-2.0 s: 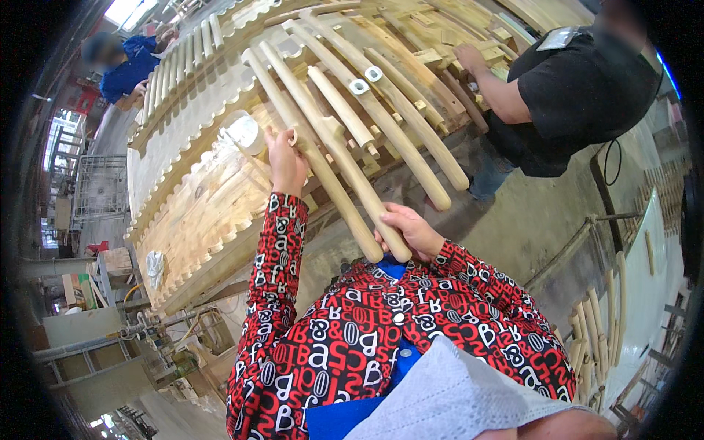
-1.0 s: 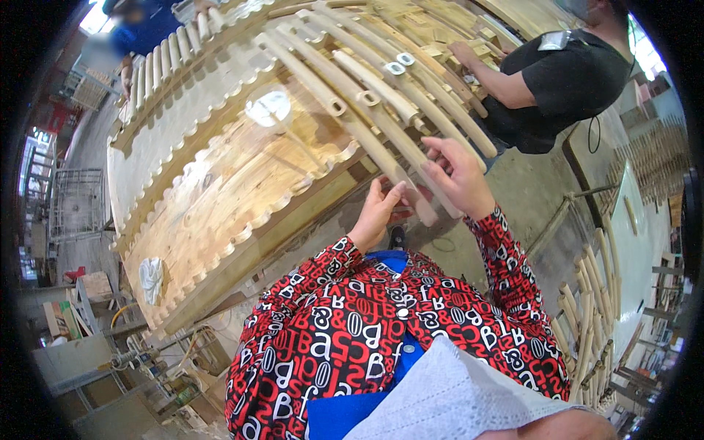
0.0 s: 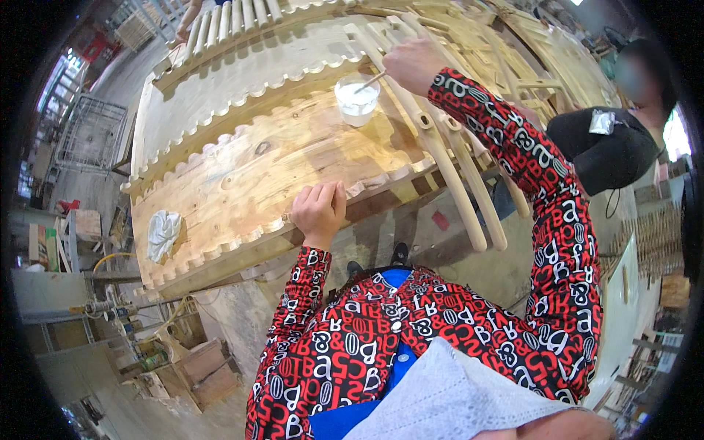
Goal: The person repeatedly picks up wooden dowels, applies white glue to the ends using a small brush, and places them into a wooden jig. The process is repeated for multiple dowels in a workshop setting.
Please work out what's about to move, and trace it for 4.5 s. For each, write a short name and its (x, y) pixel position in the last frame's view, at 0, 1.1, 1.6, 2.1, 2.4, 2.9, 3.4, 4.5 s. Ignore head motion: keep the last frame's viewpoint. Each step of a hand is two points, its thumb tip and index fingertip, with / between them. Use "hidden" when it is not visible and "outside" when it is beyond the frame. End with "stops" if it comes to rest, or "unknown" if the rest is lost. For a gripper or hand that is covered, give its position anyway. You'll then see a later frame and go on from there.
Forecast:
thin wooden glue brush: (372, 81) (374, 80) (373, 80) (473, 121) (465, 116) (457, 118) (450, 118) (432, 108)
left hand: (340, 183)/(337, 187) (324, 186)/(323, 194) (323, 185)/(321, 194) (321, 186)/(320, 194) (318, 187)/(316, 194) (310, 186)/(309, 194) (303, 184)/(303, 192) (301, 183)/(302, 190)
right hand: (392, 68)/(395, 69) (391, 84)/(394, 96) (393, 84)/(396, 97) (494, 125)/(495, 124) (486, 120)/(483, 114) (478, 126)/(475, 119) (469, 121)/(467, 118) (441, 95)/(440, 98)

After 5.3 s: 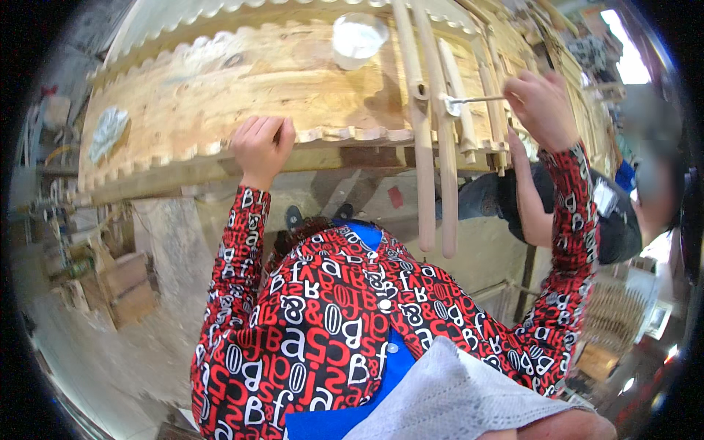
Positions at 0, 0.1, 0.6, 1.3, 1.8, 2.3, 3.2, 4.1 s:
thin wooden glue brush: (481, 99) (482, 95) (390, 54) (421, 56) (427, 54) (453, 87) (463, 112) (461, 117)
left hand: (290, 117)/(285, 126) (291, 119)/(286, 127) (280, 141)/(276, 148) (312, 134)/(305, 144) (310, 129)/(301, 141) (300, 130)/(294, 140) (285, 126)/(278, 137) (279, 125)/(275, 133)
right hand: (512, 94)/(514, 94) (512, 101)/(512, 98) (432, 46)/(437, 39) (446, 66)/(447, 70) (448, 72)/(443, 79) (475, 109)/(467, 115) (485, 128)/(484, 124) (484, 134)/(485, 132)

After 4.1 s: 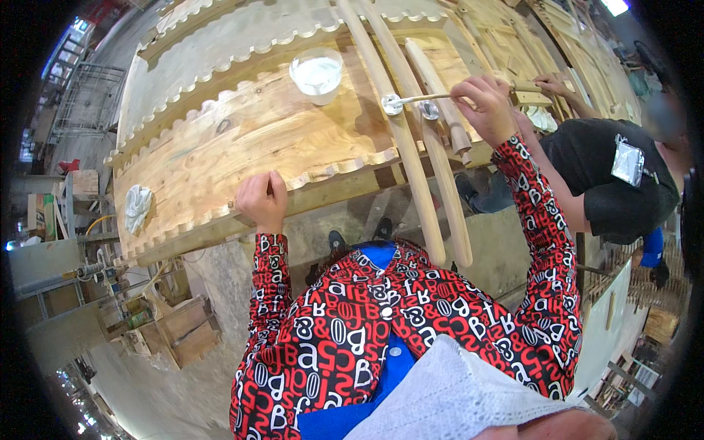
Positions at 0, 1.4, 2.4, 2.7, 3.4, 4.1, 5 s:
long curved wooden dowel with socket: (395, 112) (395, 112) (395, 112) (395, 112) (365, 89) (424, 69) (217, 52)
long curved wooden dowel with socket: (429, 118) (429, 118) (429, 118) (429, 118) (408, 92) (458, 74) (225, 41)
short slotted wooden dowel: (440, 95) (440, 95) (439, 80) (482, 68) (489, 77) stops
thin wooden glue brush: (427, 97) (419, 88) (330, 92) (330, 92) (330, 92) (330, 92) (317, 69)
left hand: (273, 171)/(273, 179) (286, 162)/(284, 172) (288, 155)/(287, 157) (353, 164)/(351, 162) (427, 175)/(400, 143) (488, 139)/(469, 114) (254, 148)/(252, 135)
right hand: (458, 101)/(458, 100) (452, 80)/(452, 78) (474, 118)/(469, 118) (513, 121)/(507, 123) (453, 200)/(437, 166) (507, 156)/(496, 138) (327, 99)/(340, 101)

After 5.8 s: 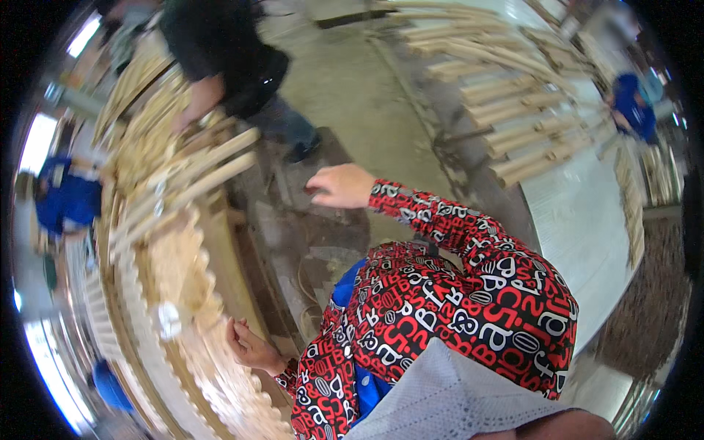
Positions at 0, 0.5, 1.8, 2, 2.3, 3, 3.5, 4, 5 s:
long curved wooden dowel with socket: hidden (398, 46) (230, 308) (232, 334) (219, 375) (228, 387) (231, 392) (220, 395) hidden
long curved wooden dowel with socket: hidden (386, 38) (217, 332) (227, 344) (204, 369) (213, 382) (210, 389) (207, 390) hidden
short slotted wooden dowel: hidden (434, 2) (199, 365) (212, 360) (204, 357) (201, 379) stops
left hand: (238, 322)/(233, 317) (233, 192)/(230, 188) (213, 330)/(205, 322) (213, 357)/(208, 351) (210, 372)/(210, 367) (230, 391)/(228, 386) (235, 398)/(235, 394) (223, 398)/(224, 396) (431, 434)/(428, 438)
right hand: (322, 199)/(316, 184) (410, 40)/(387, 23) (205, 352)/(179, 345) (231, 339)/(209, 334) (208, 358)/(198, 356) (226, 349)/(228, 346) (231, 347)/(221, 354) (224, 339)/(212, 353) (357, 399)/(345, 404)

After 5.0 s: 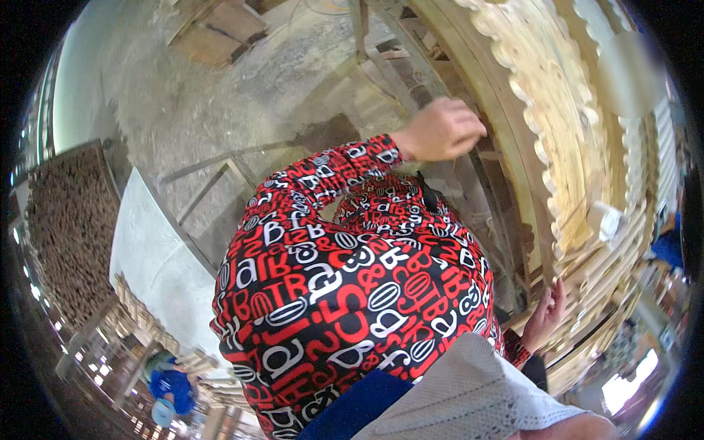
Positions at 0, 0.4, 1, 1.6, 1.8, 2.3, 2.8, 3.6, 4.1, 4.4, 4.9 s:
thin wooden glue brush: hidden hidden hidden (560, 218) (580, 217) (580, 196) (589, 201) (598, 196) (590, 274) (584, 265) (586, 258)
left hand: (489, 140)/(495, 132) (481, 198)/(487, 192) (547, 225)/(553, 224) (556, 220)/(557, 211) (554, 215)/(554, 209) (557, 231)/(560, 227) (558, 233)/(564, 233) (563, 229)/(569, 230) (566, 221)/(570, 222) (570, 217)/(574, 219) (573, 212)/(576, 212)
right hand: (557, 290)/(568, 278) (532, 295)/(543, 282) (556, 299)/(561, 294) (572, 232)/(569, 233) (587, 241)/(584, 237) (608, 223)/(605, 224) (605, 239)/(603, 238) (615, 238)/(606, 238) (599, 304)/(600, 300) (595, 302)/(599, 295) (596, 299)/(601, 294)

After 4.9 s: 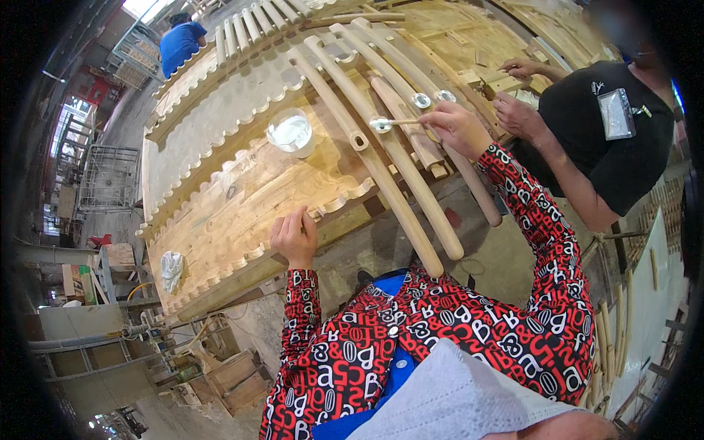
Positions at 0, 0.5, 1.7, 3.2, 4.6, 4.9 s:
thin wooden glue brush: (404, 122) (402, 119) (397, 103) (355, 99) (310, 110) (312, 105)
left hand: (305, 213)/(305, 208) (397, 227)/(402, 214) (435, 217)/(442, 199) (334, 201)/(330, 185) (296, 205)/(291, 203) (294, 201)/(290, 200)
right hand: (435, 126)/(426, 121) (432, 126)/(423, 120) (414, 83)/(414, 78) (386, 91)/(383, 85) (332, 108)/(338, 111) (342, 105)/(350, 112)

